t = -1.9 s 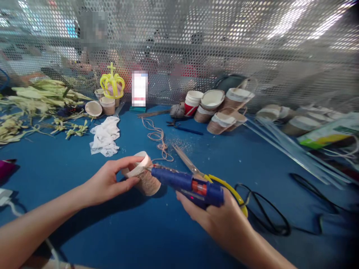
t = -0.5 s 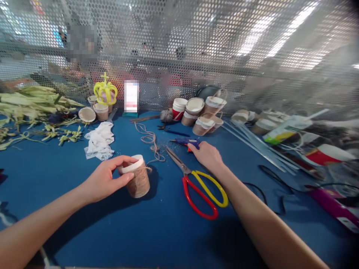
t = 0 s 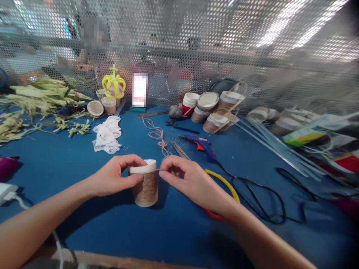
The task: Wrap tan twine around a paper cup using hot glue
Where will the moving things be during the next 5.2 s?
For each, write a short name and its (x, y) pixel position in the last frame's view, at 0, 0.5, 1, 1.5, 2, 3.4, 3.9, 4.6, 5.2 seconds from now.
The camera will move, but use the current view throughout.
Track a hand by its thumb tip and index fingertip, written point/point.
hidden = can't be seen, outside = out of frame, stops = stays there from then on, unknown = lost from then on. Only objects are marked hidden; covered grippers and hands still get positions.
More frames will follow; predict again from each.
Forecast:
twine-wrapped paper cup: (145, 185) (144, 189) (144, 197) (144, 193) (144, 197) (154, 187) stops
tan twine strand: (159, 142) (159, 142) (159, 143) (159, 142) (159, 144) (162, 149) (164, 151) (159, 139) (170, 154)
left hand: (141, 176)/(146, 172) (142, 178)/(144, 177) (142, 183)/(141, 181) (143, 190)/(144, 188) (144, 189)/(144, 187) (149, 184)/(153, 177) (159, 154)/(161, 156) (136, 116)/(132, 120) (164, 166)/(163, 163)
right hand: (160, 172)/(162, 177) (161, 172)/(163, 179) (158, 179)/(153, 179) (156, 182)/(154, 188) (158, 183)/(152, 183) (174, 152)/(173, 152) (173, 155)/(175, 150) (176, 160)/(173, 152) (175, 165)/(170, 159)

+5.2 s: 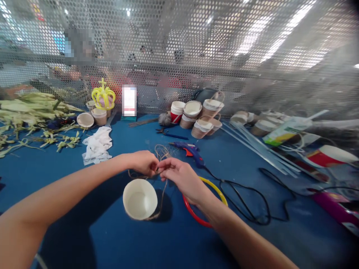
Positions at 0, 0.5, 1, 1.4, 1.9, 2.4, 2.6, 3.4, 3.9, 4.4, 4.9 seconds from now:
twine-wrapped paper cup: (140, 199) (140, 199) (140, 199) (140, 199) (139, 196) (136, 183) (135, 182) stops
tan twine strand: (159, 163) (137, 147) (124, 148) (130, 152) (132, 148) (132, 148) (136, 143) stops
left hand: (154, 175)/(153, 172) (114, 113)/(109, 114) (89, 91)/(86, 96) (133, 134)/(135, 122) (144, 219)/(146, 178) (146, 183)/(146, 168) (146, 183)/(144, 171) (145, 181)/(136, 167) (145, 181)/(137, 168) (144, 189)/(138, 163) (137, 183)/(135, 187)
right hand: (163, 174)/(159, 168) (171, 178)/(162, 175) (175, 184)/(166, 184) (164, 167)/(158, 164) (148, 211)/(141, 192) (147, 180)/(148, 161) (151, 175)/(156, 171) (149, 177)/(151, 182) (150, 177)/(151, 183) (149, 179)/(149, 176) (147, 180)/(142, 169)

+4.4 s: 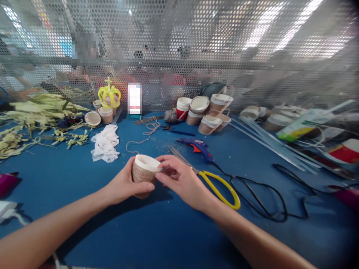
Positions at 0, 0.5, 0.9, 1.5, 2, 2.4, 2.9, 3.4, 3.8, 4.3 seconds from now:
blue hot glue gun: (199, 146) (199, 146) (199, 146) (199, 146) (198, 142) (192, 165) (189, 182) (189, 183) (188, 186) (188, 187)
left hand: (154, 184)/(146, 159) (146, 177)/(144, 182) (143, 171)/(139, 178) (141, 169)/(137, 177) (142, 174)/(138, 183) (142, 172)/(139, 178) (145, 171)/(141, 180) stops
right hand: (158, 174)/(158, 171) (156, 175)/(151, 164) (154, 178)/(153, 179) (176, 162)/(175, 170) (198, 149)/(200, 146) (180, 175)/(177, 173) (177, 183)/(176, 189) (176, 184)/(175, 190) (176, 186)/(174, 191) (176, 189)/(174, 193)

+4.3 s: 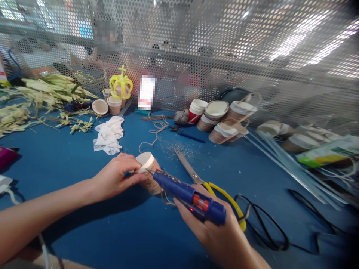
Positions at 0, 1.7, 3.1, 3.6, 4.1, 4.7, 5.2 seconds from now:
blue hot glue gun: (192, 198) (199, 194) (201, 190) (198, 195) (197, 195) (201, 183) (201, 185)
left hand: (146, 174)/(140, 181) (146, 178)/(140, 182) (146, 179)/(143, 181) (146, 179)/(140, 183) (146, 179)/(139, 183) stops
right hand: (178, 197)/(176, 202) (182, 192)/(182, 199) (187, 197)/(183, 196) (188, 196)/(183, 201) (184, 196)/(182, 198) (183, 187)/(184, 193) unknown

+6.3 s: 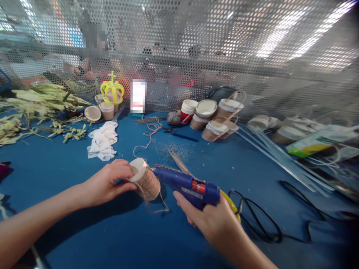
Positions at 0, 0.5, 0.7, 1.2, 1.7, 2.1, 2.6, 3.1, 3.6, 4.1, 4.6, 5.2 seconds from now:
twine-wrapped paper cup: (145, 179) (146, 180) (146, 180) (143, 177) (144, 180) (143, 177) (132, 177) (138, 189) (137, 202) (136, 207) (135, 218) (136, 226)
blue hot glue gun: (190, 186) (190, 189) (190, 191) (182, 200) (190, 178) (205, 145) (195, 149) (199, 156) stops
tan twine strand: (150, 136) (151, 136) (150, 137) (148, 138) (148, 138) (149, 137) (146, 137) (147, 142) (146, 145) (147, 145) (148, 144) (150, 145)
left hand: (137, 186)/(137, 187) (138, 187)/(138, 187) (138, 185)/(136, 187) (138, 184)/(133, 189) (138, 185)/(134, 187) (135, 177)/(131, 182) (133, 170)/(127, 176) (135, 184)/(135, 188) (134, 192)/(128, 199) (134, 197)/(126, 201) (135, 207)/(128, 210) (128, 212)/(127, 211)
right hand: (178, 193)/(181, 202) (174, 190)/(174, 196) (175, 196)/(177, 202) (173, 210)/(171, 206) (176, 184)/(182, 202) (198, 151)/(199, 157) (188, 150)/(190, 150) (156, 181)/(154, 187) (159, 182)/(162, 188) (157, 183)/(161, 191) (155, 186)/(160, 195) (154, 191)/(154, 191)

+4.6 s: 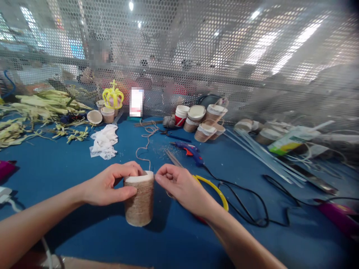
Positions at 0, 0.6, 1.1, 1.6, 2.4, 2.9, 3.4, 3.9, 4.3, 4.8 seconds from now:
twine-wrapped paper cup: (139, 199) (140, 205) (143, 198) (141, 199) (139, 199) (138, 167) (138, 170) (143, 176) (143, 173) (143, 173)
blue hot glue gun: (191, 150) (191, 150) (191, 150) (191, 150) (191, 150) (191, 150) (189, 149) (183, 157) (181, 174) (178, 178)
tan twine strand: (148, 140) (150, 140) (149, 141) (148, 143) (148, 142) (155, 149) (157, 158) (157, 168) (155, 150) (153, 149)
left hand: (139, 190)/(132, 194) (134, 190)/(132, 194) (136, 194)/(140, 184) (143, 191)/(139, 193) (139, 185)/(138, 189) (134, 166)/(133, 169) (134, 173)/(130, 178) (138, 170)/(134, 176) (138, 168)/(134, 172) (137, 169)/(135, 172)
right hand: (155, 175)/(159, 183) (154, 177)/(153, 179) (153, 181)/(154, 185) (153, 179)/(150, 179) (147, 181)/(145, 181) (149, 224)/(138, 200) (188, 152)/(190, 150) (174, 167)/(175, 173) (168, 182)/(173, 187) (167, 187)/(172, 194)

